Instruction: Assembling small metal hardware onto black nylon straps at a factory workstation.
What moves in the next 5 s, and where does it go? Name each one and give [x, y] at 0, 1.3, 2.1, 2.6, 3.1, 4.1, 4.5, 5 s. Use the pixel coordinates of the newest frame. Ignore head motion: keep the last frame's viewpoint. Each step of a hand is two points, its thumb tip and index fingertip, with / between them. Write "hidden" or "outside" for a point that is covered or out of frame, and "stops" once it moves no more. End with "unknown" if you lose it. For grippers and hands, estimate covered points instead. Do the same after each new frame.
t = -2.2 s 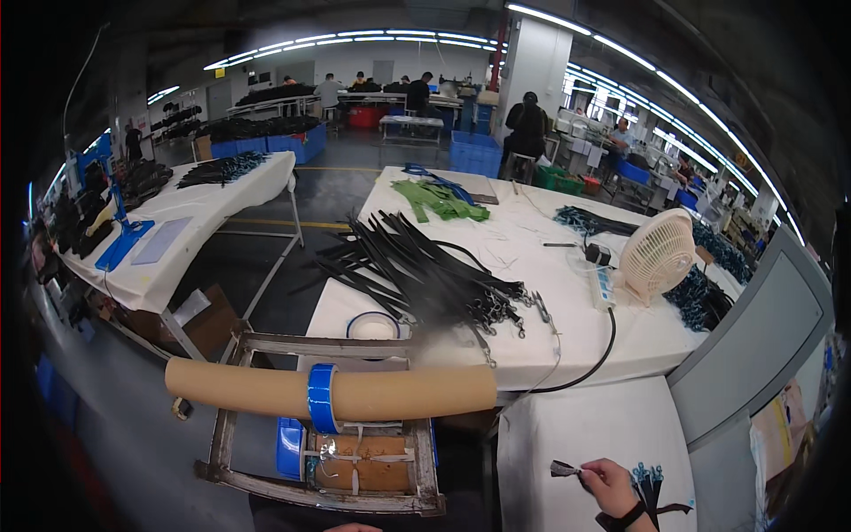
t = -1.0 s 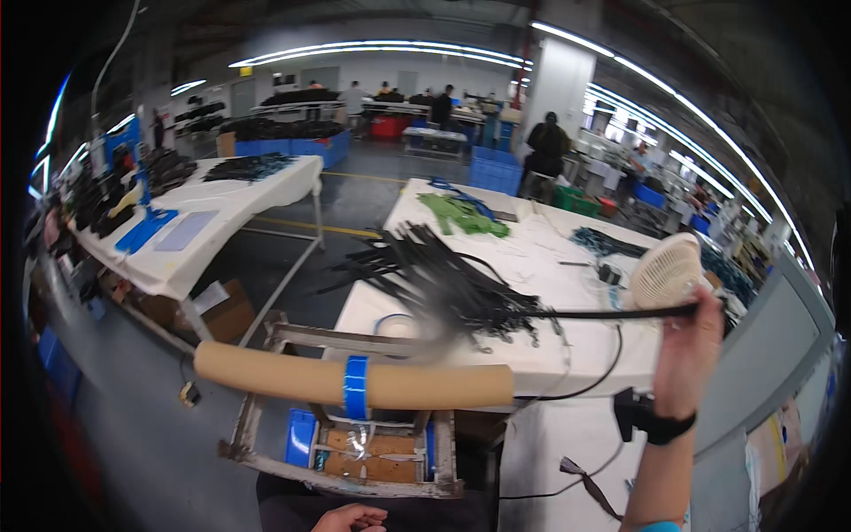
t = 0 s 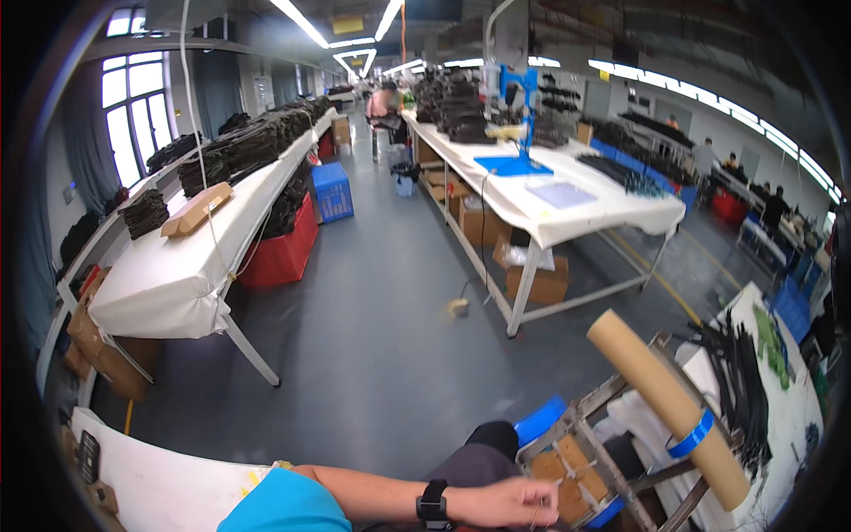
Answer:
black nylon strap with metal snap hook: hidden outside [576, 523] outside outside outside outside outside
left hand: [551, 519]/[544, 517] [580, 494]/[592, 478] [555, 531]/[559, 521] outside/[559, 529] [566, 523]/[572, 517] outside [564, 531]/[567, 531] outside/[572, 529]
right hand: outside outside outside/[590, 519] outside/[587, 526] outside/[576, 525] outside outside outside

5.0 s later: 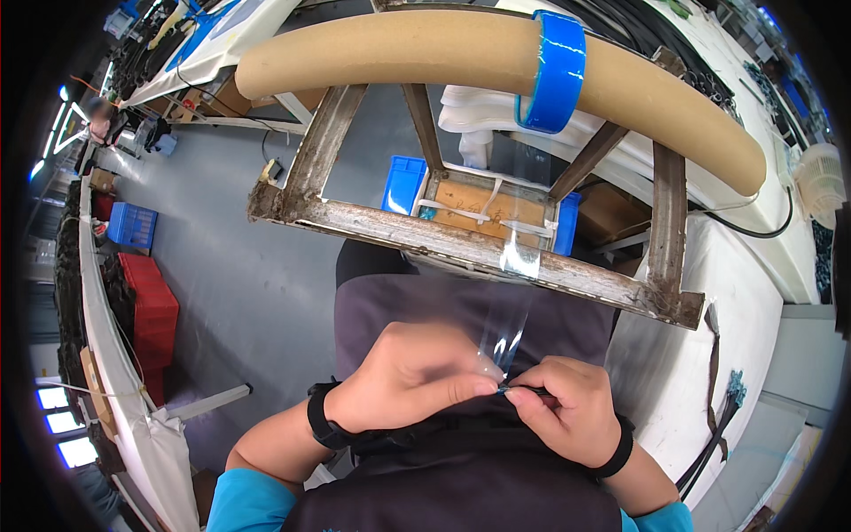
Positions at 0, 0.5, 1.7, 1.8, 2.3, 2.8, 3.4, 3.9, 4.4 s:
black nylon strap with metal snap hook: [516, 391] [497, 398] [514, 393] [525, 386] [504, 380] [510, 396] [494, 384] [508, 403] [521, 401]
roll of blue protective film: [556, 72] [554, 71] [558, 65] [576, 71] [559, 66] [563, 71] [556, 68] stops
left hand: [484, 389]/[488, 375] [477, 392]/[483, 373] [490, 411]/[507, 371] [501, 401]/[511, 376] [484, 384]/[495, 373] [474, 401]/[486, 376] [452, 369]/[457, 355] [462, 395]/[476, 376] [465, 416]/[477, 389]
right hand: [510, 396]/[523, 389] [497, 414]/[499, 392] [521, 404]/[524, 384] [540, 399]/[540, 384] [515, 394]/[513, 386] [512, 407]/[512, 391] [574, 377]/[567, 365] [749, 156]/[760, 153] [750, 147]/[755, 150]

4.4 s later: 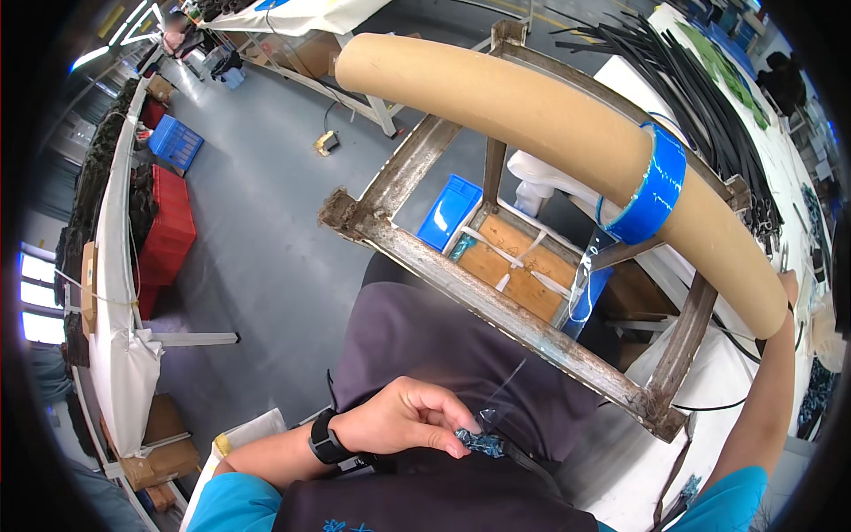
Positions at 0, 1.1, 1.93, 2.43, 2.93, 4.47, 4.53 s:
black nylon strap with metal snap hook: [505, 451] [466, 457] [452, 420] hidden hidden hidden hidden
metal thread snips: [785, 261] [472, 448] [774, 367] hidden hidden hidden hidden
left hand: [453, 450]/[471, 430] [449, 451]/[454, 433] [432, 392]/[437, 388] [451, 389]/[459, 388] [494, 388]/[490, 393] [476, 461]/[471, 441] [490, 483]/[482, 460]
right hand: [781, 271]/[785, 275] [495, 443]/[488, 435] [774, 358]/[758, 355] [767, 279]/[770, 270] unknown

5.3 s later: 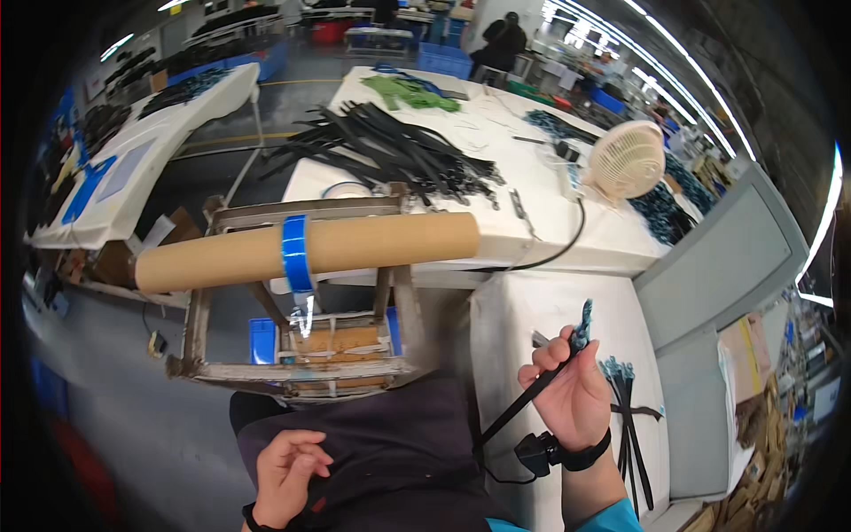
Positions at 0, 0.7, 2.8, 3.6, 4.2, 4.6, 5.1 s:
black nylon strap with metal snap hook: [535, 391] [709, 383] hidden hidden hidden hidden hidden
black nylon strap with metal snap hook: hidden hidden hidden hidden [286, 489] [351, 485] [368, 478]
left hand: [312, 452]/[319, 442] [308, 422]/[313, 417] [421, 466]/[422, 438] [325, 487]/[332, 490] [268, 480]/[273, 474] [307, 481]/[304, 485] [335, 477]/[334, 478]
right hand: [601, 340]/[572, 330] [722, 353]/[727, 346] unknown

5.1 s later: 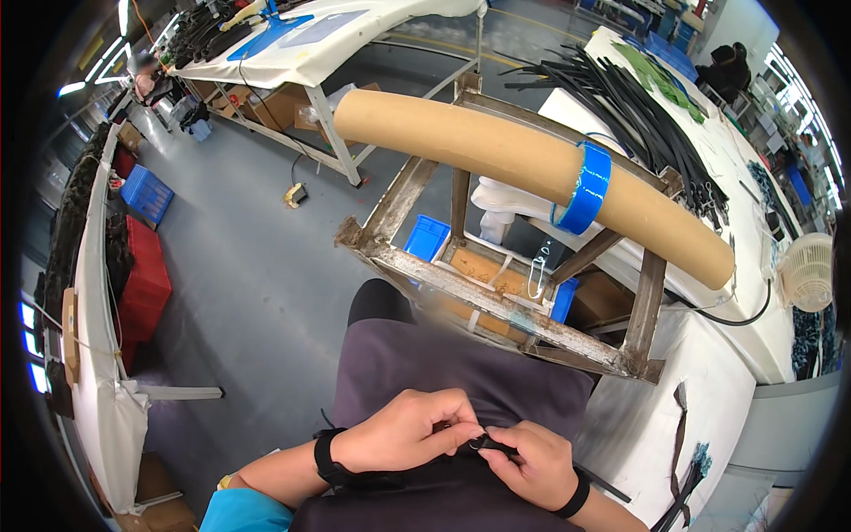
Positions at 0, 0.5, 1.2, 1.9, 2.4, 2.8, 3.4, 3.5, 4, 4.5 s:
black nylon strap with metal snap hook: [503, 448] [541, 425] [507, 402] [512, 414] [520, 422] [514, 423] [530, 429] [533, 427] [514, 430] [513, 426]
left hand: [473, 432]/[468, 430] [498, 347]/[497, 339] [476, 425]/[473, 424] [489, 407]/[489, 394] [494, 395]/[505, 368] [490, 422]/[493, 406] [501, 402]/[507, 395] [497, 413]/[503, 401] [491, 410]/[498, 404] [485, 422]/[490, 416]
right hand: [482, 458]/[492, 435] [519, 431]/[532, 410] [496, 408]/[504, 385] [490, 415]/[500, 395] [491, 427]/[512, 408] [503, 427]/[511, 422] [506, 435]/[523, 414] [509, 432]/[525, 415] [497, 444]/[512, 418] [504, 439]/[510, 428]

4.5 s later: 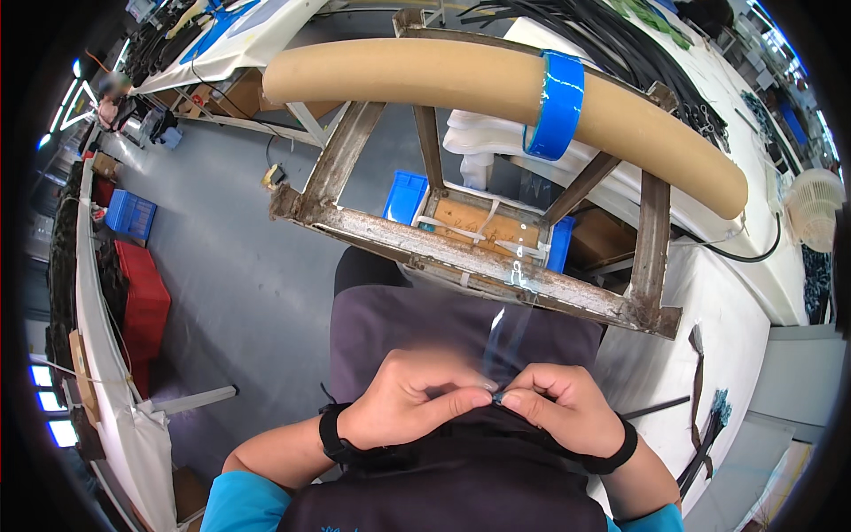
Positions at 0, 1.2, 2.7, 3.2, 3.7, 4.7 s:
black nylon strap with metal snap hook: [511, 398] [613, 400] [547, 368] hidden hidden [713, 516]
metal thread snips: hidden [746, 188] [612, 395] [740, 184] [761, 198] [761, 198]
left hand: [478, 396]/[484, 387] [460, 375]/[467, 371] [467, 386]/[479, 369] [467, 376]/[465, 384] [504, 371]/[486, 390] [526, 360]/[523, 349]
right hand: [501, 413]/[508, 399] [748, 224]/[747, 222] [626, 394]/[598, 398] [740, 196]/[741, 194] [690, 350]/[690, 337] [745, 451]/[744, 451]

